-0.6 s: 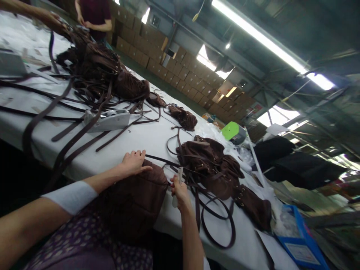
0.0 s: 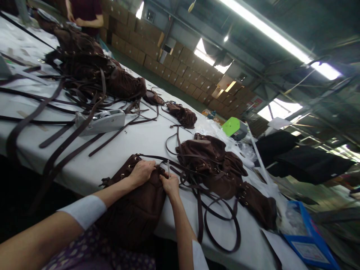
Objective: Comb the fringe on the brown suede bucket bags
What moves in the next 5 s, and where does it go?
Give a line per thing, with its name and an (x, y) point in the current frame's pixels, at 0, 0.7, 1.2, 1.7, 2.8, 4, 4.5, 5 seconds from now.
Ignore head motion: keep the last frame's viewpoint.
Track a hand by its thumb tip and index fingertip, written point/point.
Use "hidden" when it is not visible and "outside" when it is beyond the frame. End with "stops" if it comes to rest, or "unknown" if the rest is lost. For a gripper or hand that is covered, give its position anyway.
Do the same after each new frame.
brown suede fringed bucket bag: (134, 201) (131, 207) (132, 210) (127, 209) (129, 206) (125, 207) (123, 206) (134, 209)
small white comb: (169, 171) (165, 201) (177, 229) (176, 231) (161, 197) (160, 201) (174, 202) (185, 215)
left hand: (154, 166)/(154, 168) (156, 197)/(162, 195) (144, 198)/(158, 196) (164, 209)/(162, 195) (146, 207)/(149, 202) (144, 193)/(153, 178) (165, 206)/(167, 189) (173, 195)/(172, 195)
right hand: (161, 174)/(160, 174) (159, 206)/(157, 194) (171, 234)/(161, 225) (170, 238)/(165, 224) (166, 199)/(159, 193) (162, 202)/(157, 204) (174, 201)/(166, 189) (182, 217)/(178, 200)

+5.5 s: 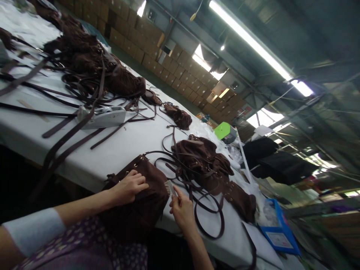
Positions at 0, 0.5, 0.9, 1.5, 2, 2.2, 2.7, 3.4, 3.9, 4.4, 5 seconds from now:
brown suede fringed bucket bag: (136, 197) (132, 200) (135, 198) (135, 197) (130, 208) (132, 205) (135, 205) (135, 202) (136, 200) (140, 200) (140, 198)
small white comb: (170, 191) (151, 193) (140, 228) (167, 212) (146, 199) (132, 216) (161, 197) (151, 206) (142, 190) outside (140, 178)
left hand: (135, 191)/(147, 191) (156, 177)/(159, 169) (156, 178)/(158, 169) (154, 182)/(160, 169) (151, 184)/(156, 174) (151, 185)/(155, 175) (151, 176)/(152, 169) (151, 172)/(150, 166) (150, 167)/(147, 166) (150, 164)/(147, 165) (149, 158)/(149, 162)
right hand: (174, 193)/(171, 185) (160, 198)/(153, 188) (145, 229)/(139, 217) (171, 216)/(170, 203) (155, 208)/(151, 193) (141, 234)/(136, 215) (167, 209)/(163, 195) (155, 214)/(152, 201) (148, 195)/(145, 188) (118, 259)/(111, 249) (146, 187)/(142, 180)

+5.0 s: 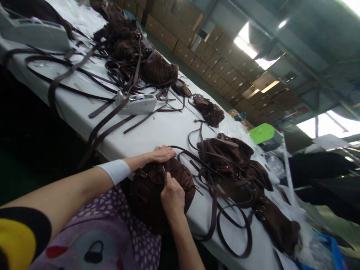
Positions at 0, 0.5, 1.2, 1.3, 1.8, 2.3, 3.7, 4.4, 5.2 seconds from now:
brown suede fringed bucket bag: (161, 191) (160, 192) (160, 191) (161, 192) (160, 193) (161, 193) (161, 195) (163, 204) (159, 218)
small white comb: (164, 172) (141, 224) (151, 198) (151, 202) (119, 243) (179, 191) (156, 202) hidden hidden
left hand: (175, 153)/(174, 157) (176, 164)/(173, 159) (177, 170)/(174, 160) (177, 171)/(174, 160) (176, 168)/(174, 158) (155, 219)/(165, 211) (155, 162)/(166, 155) (161, 187)/(160, 187) (141, 198)/(149, 196)
right hand: (169, 183)/(166, 175) (159, 231)/(154, 216) (160, 205)/(156, 193) (159, 211)/(154, 199) (146, 230)/(140, 218) (183, 196)/(180, 189) (164, 203)/(155, 203) (154, 251)/(152, 245) (175, 225)/(171, 219)

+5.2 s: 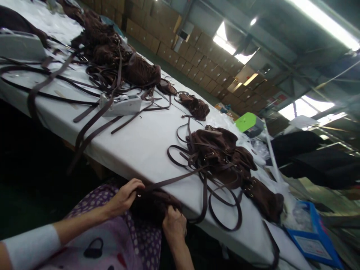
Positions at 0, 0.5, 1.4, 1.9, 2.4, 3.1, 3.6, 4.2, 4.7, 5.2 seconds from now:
brown suede fringed bucket bag: (155, 206) (155, 209) (137, 243) (128, 233) (143, 217) (145, 215) (136, 217) (136, 223) (125, 225) (115, 228)
small white comb: hidden hidden (152, 213) (159, 228) (171, 215) (179, 218) (162, 190) (183, 232) (138, 197) (189, 234)
left hand: (136, 190)/(144, 187) (138, 210)/(140, 206) (151, 192)/(147, 205) (138, 178)/(139, 190) (151, 183)/(148, 179) (150, 185)/(149, 176) (135, 189)/(136, 179) (135, 188)/(137, 183) (134, 197)/(128, 201) (112, 204)/(96, 219)
right hand: (172, 211)/(167, 207) (173, 209)/(170, 208) (168, 219)/(160, 214) (171, 230)/(164, 227) (171, 232)/(178, 214) (178, 232)/(189, 210) (161, 211)/(164, 190) (185, 215)/(186, 203) (139, 220)/(143, 199) (183, 240)/(186, 225)

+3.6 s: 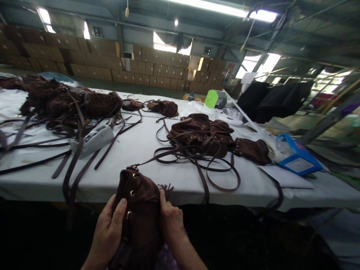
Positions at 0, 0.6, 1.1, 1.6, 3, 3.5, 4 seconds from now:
brown suede fringed bucket bag: (138, 221) (143, 227) (134, 235) (121, 239) hidden hidden (112, 255)
small white comb: (161, 191) (188, 212) (142, 209) (202, 213) (184, 208) (195, 212) (150, 205)
left hand: (125, 199)/(128, 192) (128, 199)/(132, 197) (130, 207)/(129, 215) (109, 220)/(102, 243) unknown
right hand: (167, 209)/(162, 190) (181, 197)/(182, 189) (152, 228)/(147, 208) (199, 221)/(197, 209) (185, 224)/(185, 205) (196, 221)/(195, 206) (159, 224)/(151, 202)

